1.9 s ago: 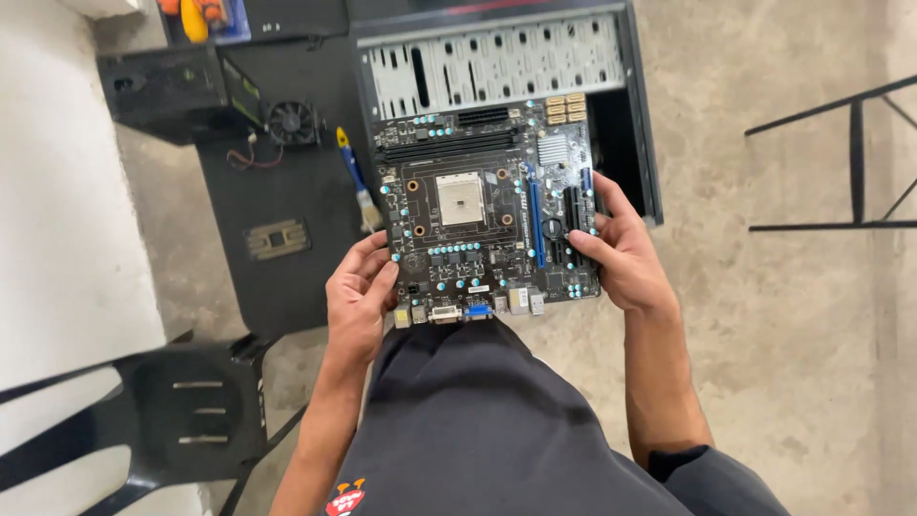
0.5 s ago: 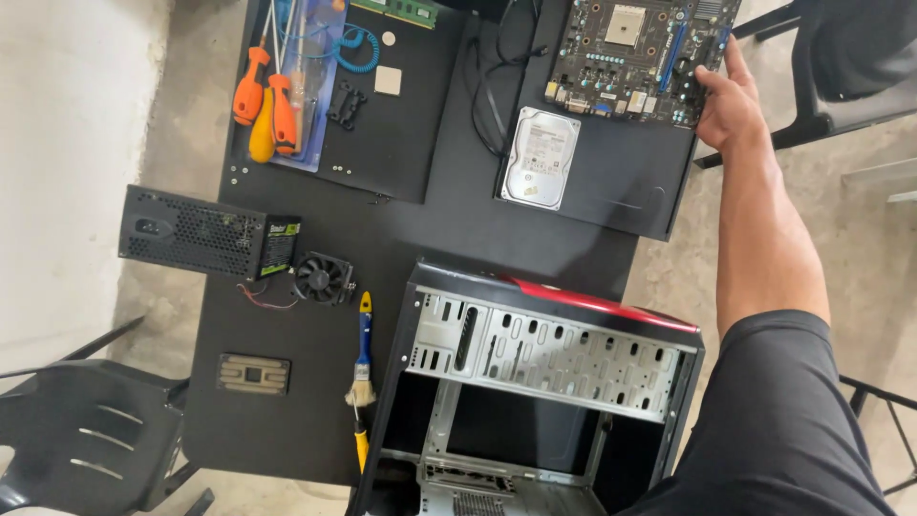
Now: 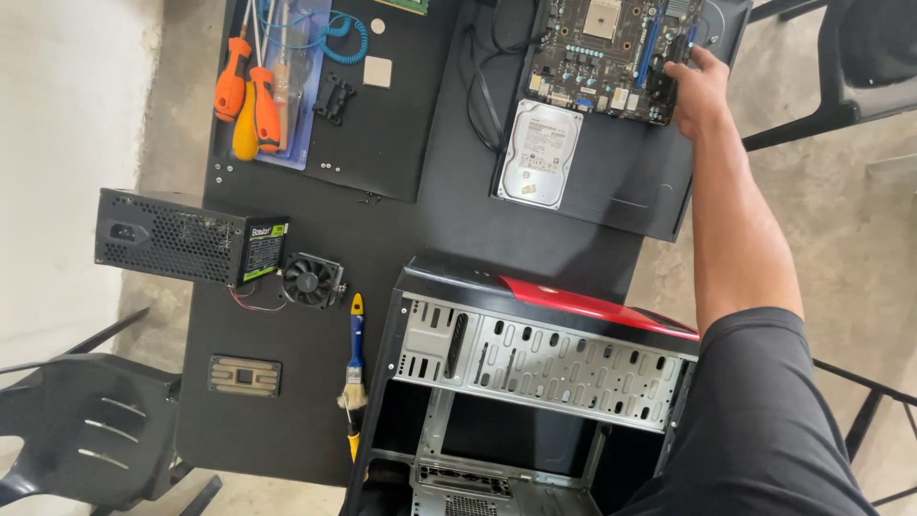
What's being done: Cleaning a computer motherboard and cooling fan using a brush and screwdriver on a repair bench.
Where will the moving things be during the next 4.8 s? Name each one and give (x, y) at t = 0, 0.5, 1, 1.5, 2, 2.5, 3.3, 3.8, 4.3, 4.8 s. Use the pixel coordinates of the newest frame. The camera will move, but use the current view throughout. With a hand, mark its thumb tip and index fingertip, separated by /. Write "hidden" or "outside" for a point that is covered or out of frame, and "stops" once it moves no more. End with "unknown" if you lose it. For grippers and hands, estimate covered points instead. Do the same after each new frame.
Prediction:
metal CPU backplate: (245, 377) (245, 377) (251, 383) (399, 411) (669, 143) (622, 163) (612, 168) stops
black CPU cooling fan: (311, 281) (311, 281) (311, 281) (311, 281) (311, 281) (311, 281) (311, 281) (311, 281) (291, 282) (256, 359)
right hand: (669, 58)/(695, 39) (668, 67)/(707, 44) (514, 294)/(500, 261) (436, 444)/(428, 420) (692, 152)/(690, 157) (649, 181)/(674, 160) outside (240, 402)/(262, 366) (283, 321)/(274, 277) (248, 391)/(238, 357)

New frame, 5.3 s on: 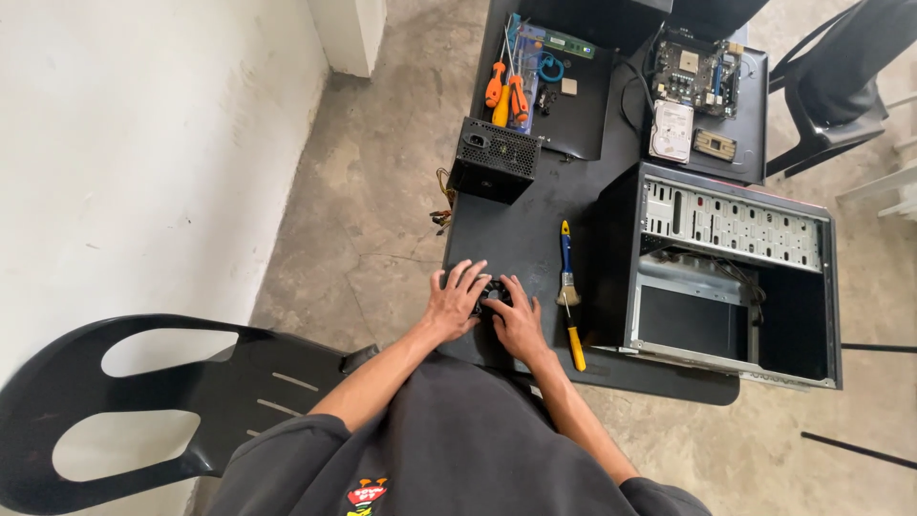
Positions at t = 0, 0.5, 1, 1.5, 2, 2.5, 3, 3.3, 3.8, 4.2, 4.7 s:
black CPU cooling fan: (491, 295) (492, 303) (497, 303) (497, 306) (496, 307) (503, 319) (500, 306) (495, 302) stops
yellow-handled screwdriver: (575, 343) (575, 343) (575, 343) (575, 343) (572, 366) (535, 328) (535, 302) (520, 273) (499, 274) stops
blue and yellow paintbrush: (566, 264) (566, 264) (568, 259) (536, 276) (525, 237) stops
left hand: (474, 322)/(488, 277) (479, 324)/(491, 271) (485, 322)/(487, 282) (479, 324)/(496, 285) (478, 326)/(495, 286) (504, 339)/(519, 286) (493, 296)/(502, 294) (498, 319)/(482, 261) (497, 322)/(480, 263) (493, 322)/(483, 269) (494, 322)/(484, 274)
right hand: (495, 320)/(483, 305) (495, 311)/(496, 291) (543, 312)/(556, 293) (540, 310)/(550, 312) (551, 340)/(558, 317) (531, 336)/(533, 322) (538, 310)/(535, 298) (523, 271)/(527, 275) (502, 265)/(512, 270) stops

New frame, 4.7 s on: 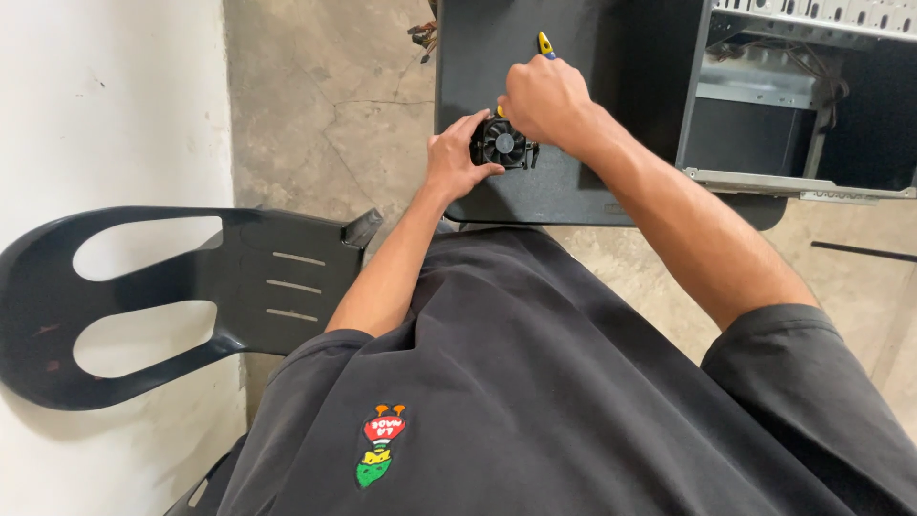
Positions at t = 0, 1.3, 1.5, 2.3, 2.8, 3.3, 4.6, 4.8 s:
yellow-handled screwdriver: (502, 110) hidden hidden hidden (512, 87) (551, 99) stops
right hand: (503, 97)/(529, 103) (492, 101)/(512, 104) (491, 110)/(514, 101) (488, 100)/(514, 97) (518, 87)/(537, 76) (551, 97)/(581, 100) (556, 101)/(568, 97) (557, 102)/(568, 97)

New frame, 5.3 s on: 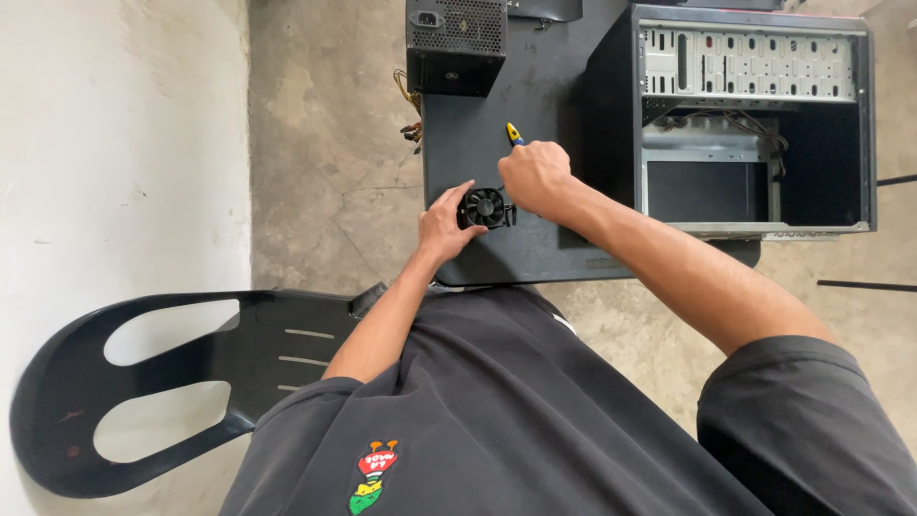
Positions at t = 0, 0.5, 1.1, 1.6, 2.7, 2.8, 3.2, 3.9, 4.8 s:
yellow-handled screwdriver: (518, 175) (514, 175) (505, 184) hidden (503, 186) (507, 183) (510, 176) hidden (524, 170)
right hand: (515, 180)/(524, 180) (528, 166)/(532, 165) (521, 164)/(519, 171) (510, 183)/(508, 183) (517, 173)/(510, 182) (501, 180)/(521, 176) (502, 178)/(519, 165) (495, 180)/(518, 168) (515, 165)/(547, 156)

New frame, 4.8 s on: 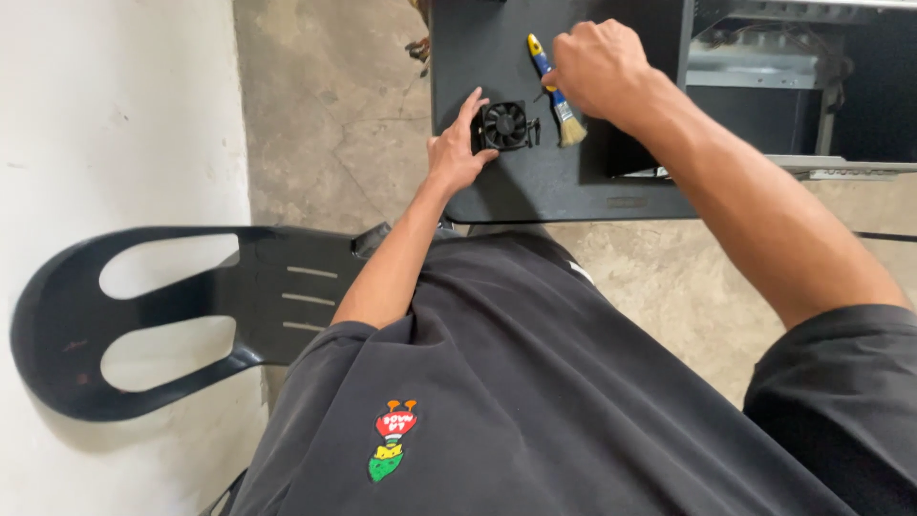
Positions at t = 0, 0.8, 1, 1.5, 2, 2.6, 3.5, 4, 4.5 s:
black CPU cooling fan: (504, 126) (485, 126) (488, 110) (483, 125) (479, 140) (482, 126) (504, 122) stops
yellow-handled screwdriver: (549, 87) hidden hidden hidden hidden hidden (547, 124) (548, 118) (541, 129)
right hand: (538, 80)/(577, 70) (505, 137)/(511, 136) (495, 140)/(501, 145) (488, 129)/(490, 141) (483, 140)/(508, 137) (494, 135)/(502, 132) (546, 124)/(559, 124) (545, 119)/(560, 118) (549, 107)/(569, 125)

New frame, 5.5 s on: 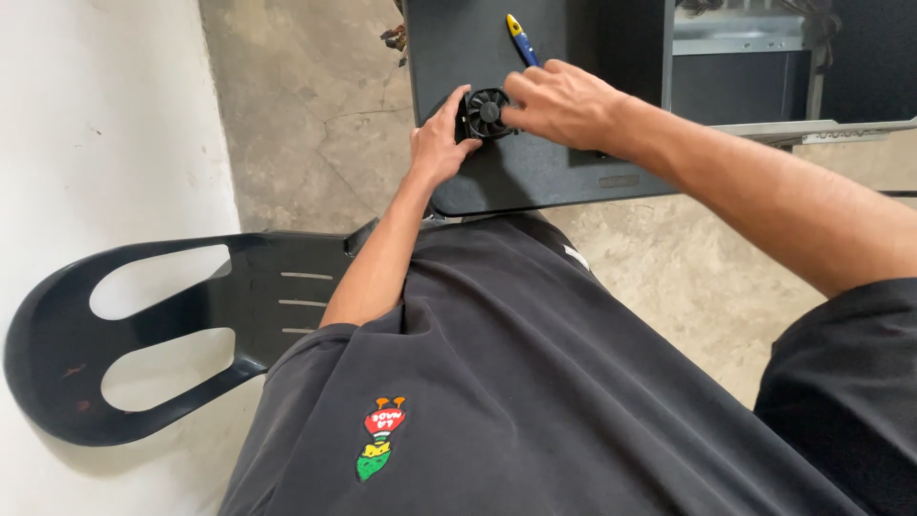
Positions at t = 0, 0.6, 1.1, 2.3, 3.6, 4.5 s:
black CPU cooling fan: (489, 113) (489, 110) (485, 117) (488, 117) (489, 132) (486, 147)
yellow-handled screwdriver: hidden hidden hidden (522, 118) (551, 169) (549, 162)
left hand: (478, 140)/(469, 87) (478, 140)/(470, 86) (477, 145)/(469, 86) (484, 143)/(475, 84) (493, 160)/(473, 108) (473, 173)/(473, 120)
right hand: (532, 133)/(520, 108) (519, 104)/(532, 106) (521, 129)/(513, 105) (525, 125)/(529, 100) (548, 174)/(562, 171) (545, 171)/(559, 159)

